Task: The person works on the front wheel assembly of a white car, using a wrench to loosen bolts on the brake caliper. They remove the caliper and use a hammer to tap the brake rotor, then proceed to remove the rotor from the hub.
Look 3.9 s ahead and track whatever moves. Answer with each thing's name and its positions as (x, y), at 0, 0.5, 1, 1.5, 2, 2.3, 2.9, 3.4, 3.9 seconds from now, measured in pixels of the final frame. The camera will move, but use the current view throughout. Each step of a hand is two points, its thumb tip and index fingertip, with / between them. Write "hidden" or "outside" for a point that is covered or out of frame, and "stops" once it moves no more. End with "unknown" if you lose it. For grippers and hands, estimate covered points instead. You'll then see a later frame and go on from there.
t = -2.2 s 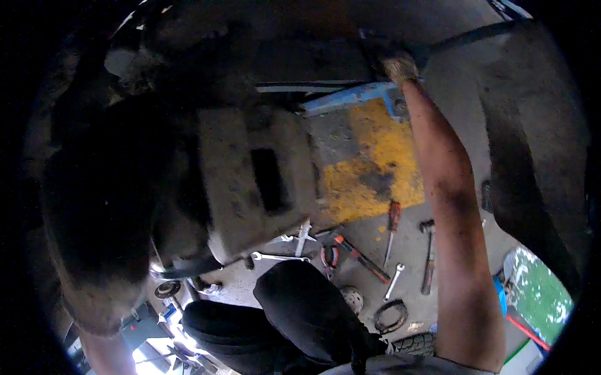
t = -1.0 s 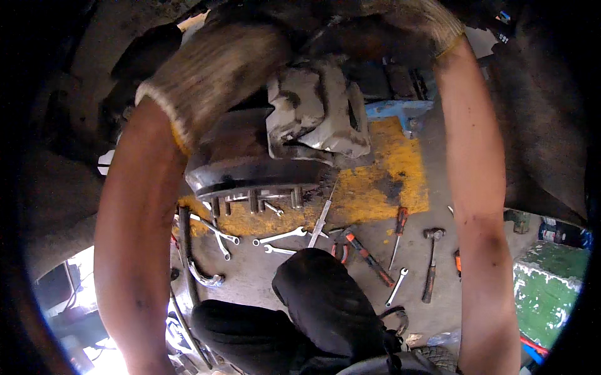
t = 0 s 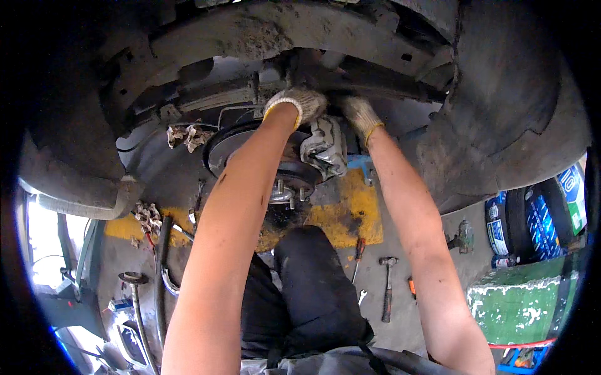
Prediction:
left hand: (312, 105)/(309, 101) (297, 118)/(300, 118) (314, 123)/(298, 112) (307, 120)/(310, 118) (299, 114)/(304, 109) (289, 111)/(292, 100) (280, 111)/(272, 117) (299, 112)/(285, 119) (308, 110)/(290, 106)
right hand: (337, 108)/(331, 103) (331, 115)/(324, 109) (315, 107)/(309, 98) (316, 115)/(309, 107) (314, 117)/(304, 108) (316, 121)/(306, 112) (328, 108)/(325, 106) (328, 106)/(327, 106) (367, 105)/(364, 101)

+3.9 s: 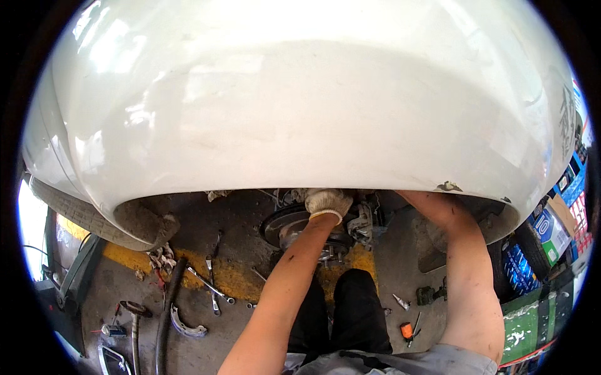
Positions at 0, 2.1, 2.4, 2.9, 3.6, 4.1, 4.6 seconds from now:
large silver combination wrench: hidden (283, 304) (283, 304) (283, 304) (343, 269) (404, 224) (379, 204)
left hand: (349, 192)/(332, 185) (379, 165)/(366, 158) (386, 171)/(374, 163) (376, 195)/(369, 184) (366, 192)/(357, 183) (357, 194)/(349, 191) (346, 198)/(348, 200)
right hand: (391, 192)/(386, 187) (384, 182)/(385, 175) (354, 288)/(356, 280) (300, 331)/(304, 326) (293, 316)/(296, 310) (418, 248)/(421, 248) (397, 214)/(401, 205)

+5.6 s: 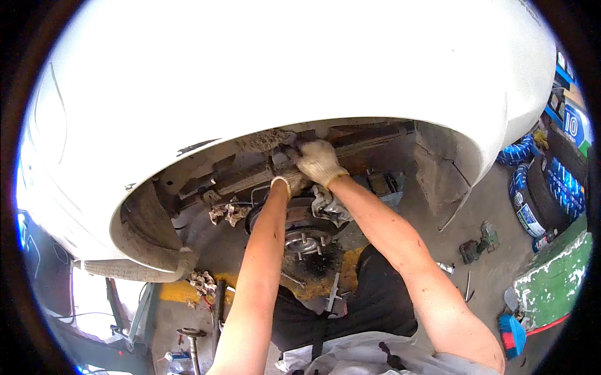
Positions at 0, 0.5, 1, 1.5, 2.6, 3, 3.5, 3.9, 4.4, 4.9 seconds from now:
large silver combination wrench: (294, 156) (346, 170) (340, 175) (337, 173) (351, 173) (326, 163) (314, 162) (290, 163) (306, 163) (325, 156)
right hand: (285, 151)/(295, 147) (353, 157)/(345, 153) (349, 162)/(342, 155) (333, 164)/(331, 158) (330, 163)/(323, 160) (320, 163)/(319, 161) (311, 168)/(313, 161) (306, 174)/(308, 162) (305, 168)/(307, 166) (323, 165)/(322, 157)

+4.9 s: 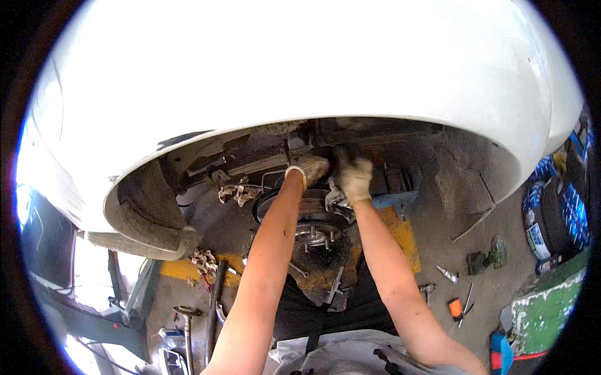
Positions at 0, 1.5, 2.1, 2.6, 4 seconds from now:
large silver combination wrench: (340, 153) (325, 151) (359, 149) (364, 157) (325, 145)
right hand: (337, 162)/(336, 153) (331, 153)/(333, 148) (352, 151)/(346, 150) (355, 154)/(351, 150) (329, 158)/(333, 152)

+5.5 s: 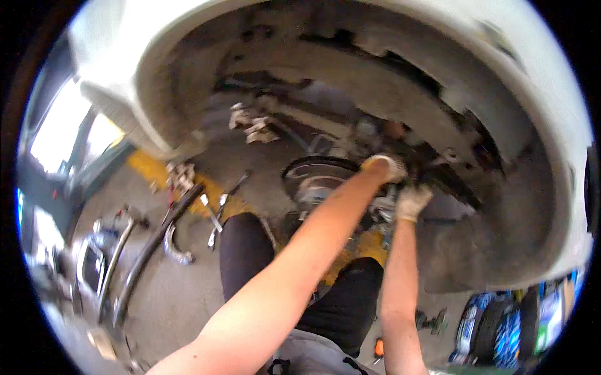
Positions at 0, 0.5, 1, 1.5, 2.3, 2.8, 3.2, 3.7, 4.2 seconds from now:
large silver combination wrench: (416, 176) (409, 155) (410, 179) (415, 190) (392, 141) (400, 148) (410, 164) (414, 160) (418, 158)
ball-peen hammer: hidden hidden hidden hidden (380, 327) (352, 323) (389, 293) (433, 275) (461, 233)
left hand: (403, 174)/(394, 171) (364, 164)/(363, 165) (362, 161)/(364, 163) (360, 162)/(364, 163) (379, 147)/(368, 125) (371, 157)/(365, 146) (384, 163)/(378, 153) (390, 167)/(380, 155) (385, 168)/(376, 160)
right hand: (414, 178)/(418, 170) (396, 168)/(398, 164) (388, 182)/(394, 178) (447, 195)/(445, 182) (384, 224)/(389, 217) (329, 337)/(332, 339) (387, 284)/(381, 283) (407, 276)/(402, 275) (409, 219)/(398, 221)

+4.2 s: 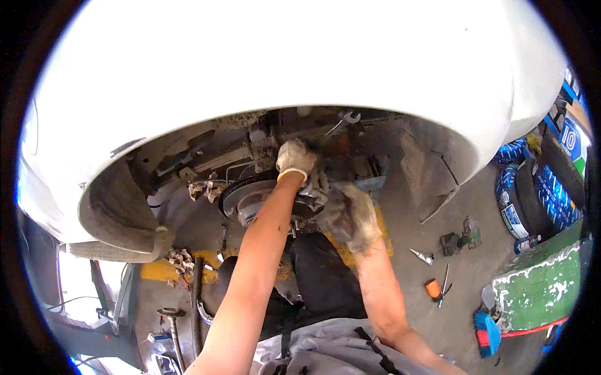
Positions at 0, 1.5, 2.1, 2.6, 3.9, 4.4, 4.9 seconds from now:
large silver combination wrench: (336, 127) (296, 123) (298, 120) (271, 124) (300, 137) (296, 129) hidden
ball-peen hammer: (333, 202) (388, 299) (380, 243) (285, 208) (383, 245) (401, 313) (401, 313)
left hand: (312, 159)/(302, 157) (279, 157)/(298, 152) (290, 152)/(296, 143) (308, 150)/(301, 143) (284, 158)/(293, 152) (278, 162)/(281, 158) (281, 151)/(280, 143)
right hand: (341, 194)/(332, 203) (381, 306)/(376, 308) (378, 236)/(370, 236) (338, 170)/(327, 165) (376, 250)/(374, 250) (380, 271)/(386, 265) (311, 149)/(313, 147)

